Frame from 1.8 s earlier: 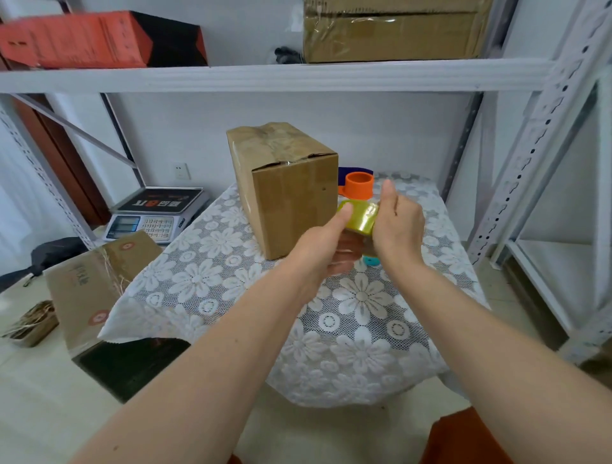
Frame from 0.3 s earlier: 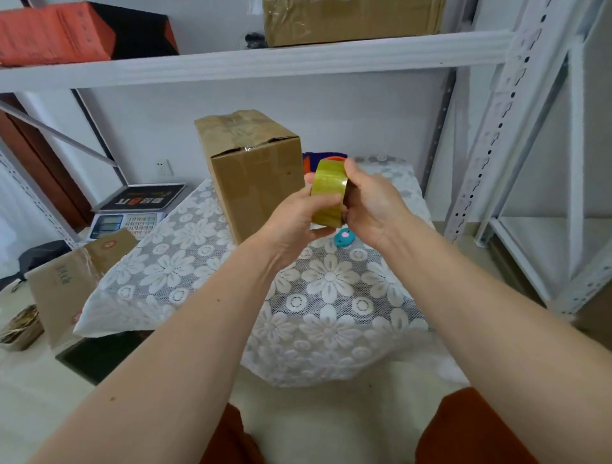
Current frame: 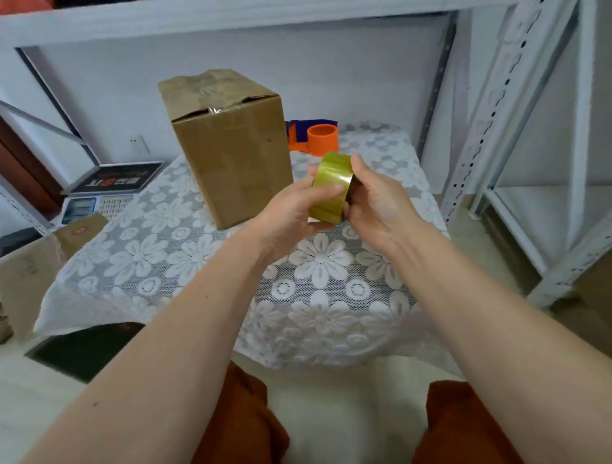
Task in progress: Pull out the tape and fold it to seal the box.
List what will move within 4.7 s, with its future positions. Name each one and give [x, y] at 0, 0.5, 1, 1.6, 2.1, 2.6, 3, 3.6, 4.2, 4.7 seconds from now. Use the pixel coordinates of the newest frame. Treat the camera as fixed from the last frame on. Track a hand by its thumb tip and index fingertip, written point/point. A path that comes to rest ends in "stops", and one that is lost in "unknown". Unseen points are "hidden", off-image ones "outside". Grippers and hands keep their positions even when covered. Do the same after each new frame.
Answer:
left hand: [346, 192]/[351, 187] [348, 196]/[350, 190] [331, 206]/[337, 194] [332, 208]/[336, 195] [334, 207]/[337, 198] [331, 204]/[340, 196] [328, 203]/[344, 195] [327, 192]/[349, 189] [325, 191]/[346, 190] [326, 202]/[349, 191]
right hand: [352, 156]/[322, 166] [354, 153]/[326, 164] [340, 161]/[313, 172] [340, 158]/[313, 168] [342, 160]/[316, 169] [344, 161]/[317, 169] [349, 164]/[320, 173] [357, 167]/[328, 167] stops

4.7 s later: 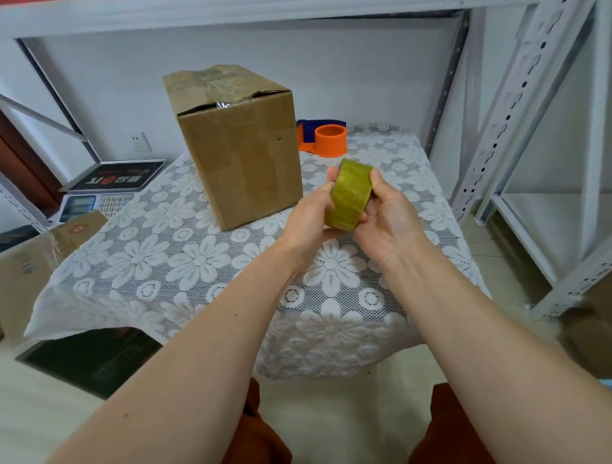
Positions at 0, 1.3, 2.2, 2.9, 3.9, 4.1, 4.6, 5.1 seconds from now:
left hand: [340, 205]/[364, 193] [350, 201]/[373, 189] [352, 202]/[372, 192] [339, 197]/[367, 192] [340, 199]/[370, 191] [350, 202]/[373, 193] [345, 210]/[371, 191] [347, 209]/[370, 192]

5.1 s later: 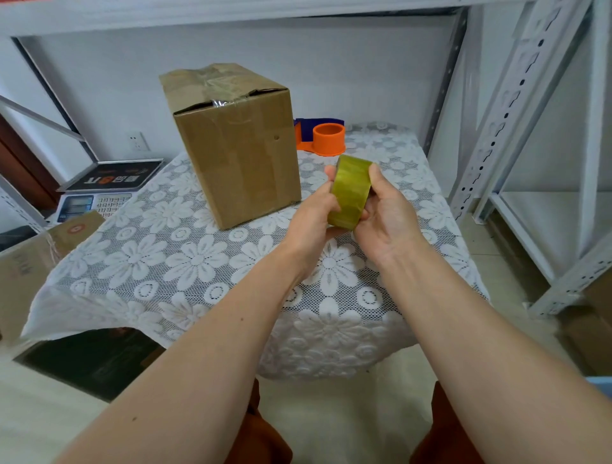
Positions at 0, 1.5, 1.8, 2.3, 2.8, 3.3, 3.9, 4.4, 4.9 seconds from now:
yellowish packing tape roll: [350, 191] [351, 192] [352, 193] [354, 193] [359, 184] [359, 182] [356, 187] stops
left hand: [345, 209]/[368, 191] [351, 210]/[370, 190] [353, 202]/[371, 191] [350, 196]/[368, 191] [349, 181]/[361, 189] [355, 178]/[360, 194] [356, 191]/[363, 206] [355, 198]/[366, 198] [358, 202]/[368, 195]
right hand: [372, 167]/[341, 168] [372, 166]/[340, 168] [373, 168]/[341, 168] [375, 169]/[343, 170] [381, 157]/[345, 157] [381, 157]/[350, 155] [380, 162]/[346, 162] [379, 165]/[347, 165] [376, 166]/[346, 168]

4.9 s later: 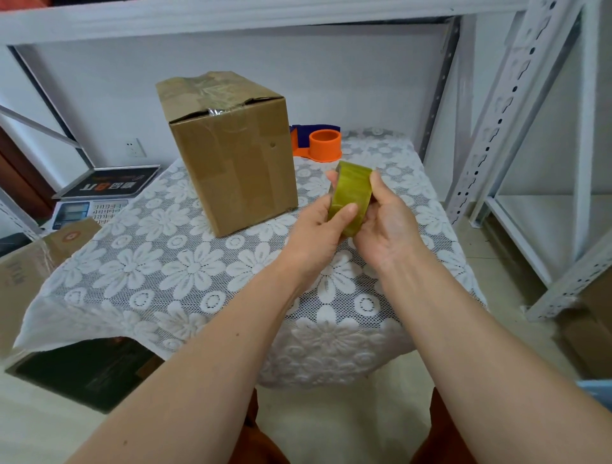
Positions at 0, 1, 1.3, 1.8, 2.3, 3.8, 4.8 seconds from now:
left hand: [354, 208]/[365, 202] [356, 211]/[364, 210] [358, 203]/[362, 213] [353, 204]/[362, 213] [349, 206]/[360, 209] [363, 227]/[364, 216] [362, 247]/[370, 217]

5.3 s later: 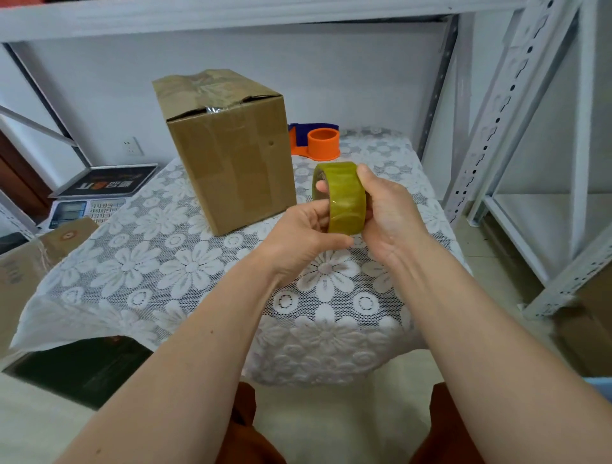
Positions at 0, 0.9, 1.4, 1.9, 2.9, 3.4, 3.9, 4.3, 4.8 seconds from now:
yellowish packing tape roll: [341, 197] [341, 194] [337, 192] [296, 187] [299, 181] stops
left hand: [351, 246]/[359, 217] [350, 235]/[355, 215] [350, 209]/[352, 208] [283, 171]/[315, 165] [291, 174]/[326, 167] [291, 174]/[325, 167] [287, 178]/[321, 169] [288, 174]/[322, 166] [291, 173]/[325, 168]
right hand: [360, 167]/[330, 177] [362, 168]/[332, 175] [353, 165]/[323, 180] [314, 202]/[311, 201] [315, 206]/[311, 214] [309, 199]/[308, 209] [317, 201]/[316, 214] [317, 190]/[316, 203] [320, 200]/[315, 213]

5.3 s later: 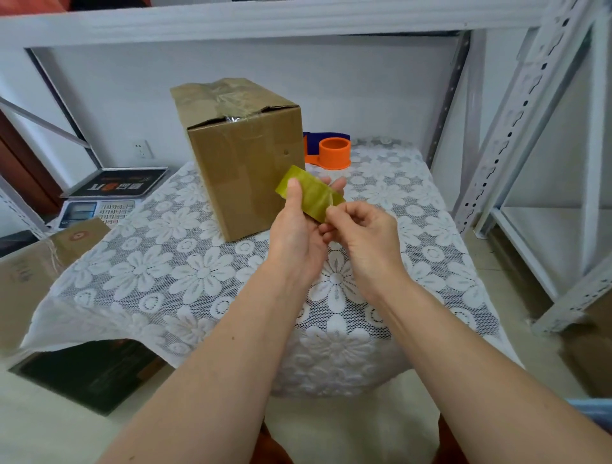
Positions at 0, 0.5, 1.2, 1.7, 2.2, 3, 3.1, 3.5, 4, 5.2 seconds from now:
yellowish packing tape roll: [310, 194] [332, 192] [329, 206] [345, 212] [345, 214] [335, 206] [337, 208] [341, 203] [343, 203] [349, 211]
left hand: [293, 180]/[328, 183] [357, 229]/[355, 188] [332, 200]/[330, 199] [344, 208]/[346, 198] [345, 202]/[340, 197] [332, 189]/[329, 206] [335, 189]/[332, 207] [336, 190]/[342, 201] [335, 206]/[337, 206] [345, 201]/[324, 191]
right hand: [327, 212]/[325, 218] [347, 193]/[347, 196] [350, 202]/[346, 179] [346, 190]/[347, 192] [356, 183]/[350, 200] [345, 197]/[350, 181] [343, 199]/[345, 193] [349, 198]/[350, 206] [351, 202]/[354, 209] [350, 205]/[356, 208]

